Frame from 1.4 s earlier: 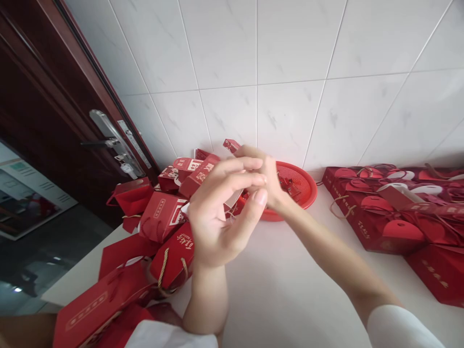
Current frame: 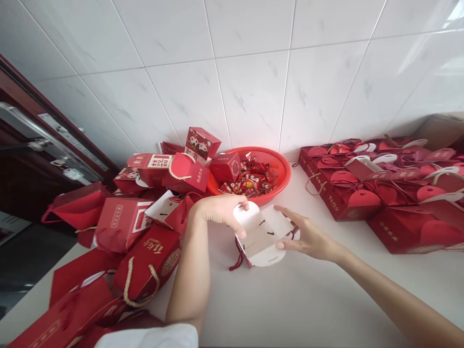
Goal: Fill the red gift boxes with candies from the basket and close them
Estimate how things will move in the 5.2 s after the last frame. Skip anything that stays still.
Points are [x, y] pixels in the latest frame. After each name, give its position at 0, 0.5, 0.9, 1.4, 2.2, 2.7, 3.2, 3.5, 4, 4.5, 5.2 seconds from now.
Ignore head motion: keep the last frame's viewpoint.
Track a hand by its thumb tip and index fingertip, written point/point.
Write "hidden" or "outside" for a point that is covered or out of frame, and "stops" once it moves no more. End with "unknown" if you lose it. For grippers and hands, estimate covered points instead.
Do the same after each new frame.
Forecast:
red LOVE snack packet: hidden hidden hidden [259, 159] [263, 155] [268, 155] [266, 155] stops
left hand: [242, 237]/[247, 214] [232, 241]/[240, 217] [239, 206]/[237, 197] [255, 186]/[256, 172] [263, 156]/[262, 149] [245, 187]/[256, 180] [250, 176]/[257, 173] [249, 172]/[257, 170] [252, 175]/[258, 175] [254, 180]/[255, 181] [247, 180]/[257, 179]
right hand: [274, 243]/[272, 208] [274, 246]/[265, 207] [273, 223]/[265, 201] [267, 158]/[268, 157] [262, 155]/[263, 154] [271, 153]/[272, 152] stops

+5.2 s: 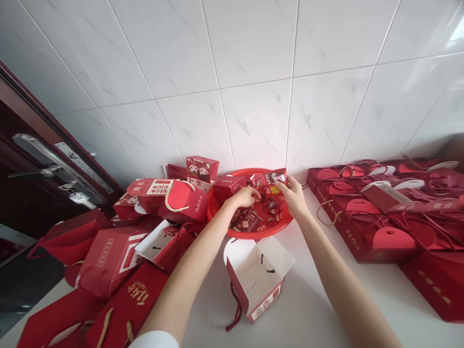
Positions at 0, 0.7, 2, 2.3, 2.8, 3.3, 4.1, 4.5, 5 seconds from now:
red gift box with white label: [256, 280] [256, 280] [256, 280] [256, 280] [260, 287] [260, 292] [261, 296] [261, 292] [262, 289]
red LOVE snack packet: [269, 182] [268, 183] [289, 173] [266, 210] [251, 253] [254, 276] [256, 279] [257, 282] [257, 288]
handful of wrapped candies: [255, 200] [255, 208] [260, 247] [252, 298] [252, 298] hidden hidden hidden hidden
left hand: [252, 207]/[263, 204] [253, 213]/[259, 210] [264, 226]/[270, 221] [240, 249]/[236, 249] [230, 280]/[240, 263] [232, 285]/[246, 268] [234, 287]/[246, 266] [234, 286]/[247, 266] [236, 286]/[252, 249]
right hand: [275, 181]/[275, 180] [273, 182]/[274, 179] [289, 175]/[289, 173] [269, 216]/[260, 197] [256, 275]/[256, 258] [248, 308]/[260, 285] [256, 284]/[254, 278] [264, 270]/[249, 274] [261, 303]/[258, 311]

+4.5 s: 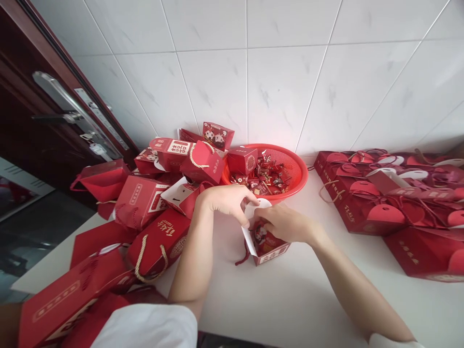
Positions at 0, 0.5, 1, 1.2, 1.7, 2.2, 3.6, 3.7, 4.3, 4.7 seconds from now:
red gift box with white label: [265, 240] [266, 239] [287, 226] [286, 228] [290, 231] [289, 232] [290, 231] [289, 231] [301, 227] [309, 223]
red LOVE snack packet: [262, 233] [263, 236] [291, 229] [291, 229] hidden hidden hidden hidden hidden hidden
left hand: [247, 229]/[257, 218] [248, 229]/[261, 207] [290, 217]/[288, 198] [285, 222]/[285, 198] [278, 215]/[293, 204] unknown
right hand: [271, 223]/[257, 226] [267, 243]/[264, 248] [310, 232]/[317, 234] [313, 231]/[313, 215] [309, 234]/[300, 221] [299, 224]/[299, 210] [300, 222]/[315, 234] [300, 220]/[310, 232] [306, 225]/[311, 226] [314, 219]/[310, 212]

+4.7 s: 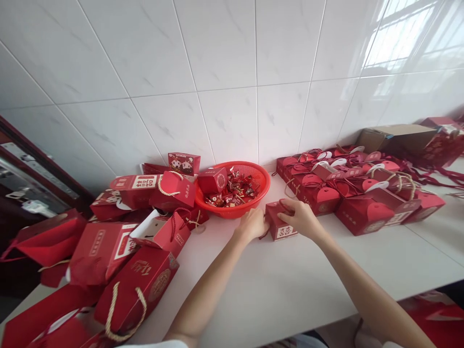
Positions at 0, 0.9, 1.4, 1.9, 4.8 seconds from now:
red gift box with white label: [281, 220] [286, 220] [435, 257] hidden hidden
left hand: [266, 222]/[266, 221] [295, 209]/[301, 206] [290, 216]/[291, 210] [292, 226]/[294, 221] [151, 293]/[162, 277]
right hand: [281, 214]/[277, 210] [290, 206]/[286, 207] outside/[461, 210] unknown

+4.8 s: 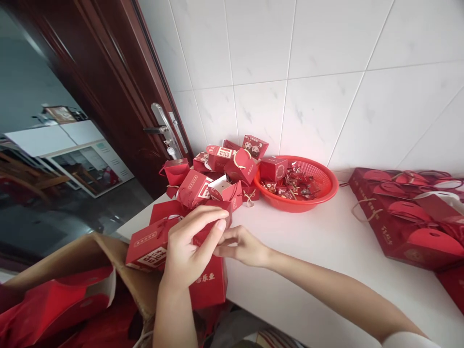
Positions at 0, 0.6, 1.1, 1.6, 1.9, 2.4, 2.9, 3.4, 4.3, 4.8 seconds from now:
red gift box with gold emblem: [222, 235] [293, 227] [301, 226] [300, 238] [300, 244] [298, 246] [296, 248] [293, 228] stops
left hand: [221, 222]/[230, 216] [282, 200]/[283, 191] [293, 206]/[298, 198] [287, 221]/[299, 214] [295, 222]/[302, 225] [287, 211]/[292, 219] [287, 233]/[289, 212] [281, 224]/[286, 202] [265, 198]/[267, 193] [278, 172]/[270, 165]
right hand: [208, 252]/[217, 254] [312, 205]/[313, 209] [320, 209]/[318, 215] [316, 215]/[315, 229] [324, 230]/[311, 228] [313, 253]/[303, 243] [310, 286]/[305, 250] [310, 250]/[306, 223] [324, 187]/[320, 192] [307, 169]/[305, 171]

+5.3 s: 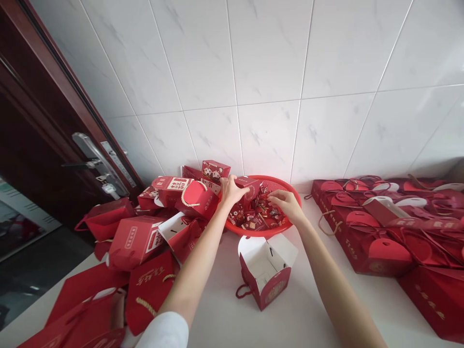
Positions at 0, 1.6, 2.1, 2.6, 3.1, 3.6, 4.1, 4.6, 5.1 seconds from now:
small closed red gift box: [246, 189] [258, 186] stops
red and white wrapped candies: hidden hidden hidden [262, 203] [266, 202] [278, 197] [263, 202] [271, 199] [264, 199]
right hand: [268, 197]/[267, 198] [276, 202]/[276, 207] [272, 201]/[271, 206] [269, 203]/[268, 206] [267, 206]/[267, 206] [274, 197]/[275, 192] [266, 204]/[266, 203] [273, 192]/[279, 197] [270, 203]/[272, 197]

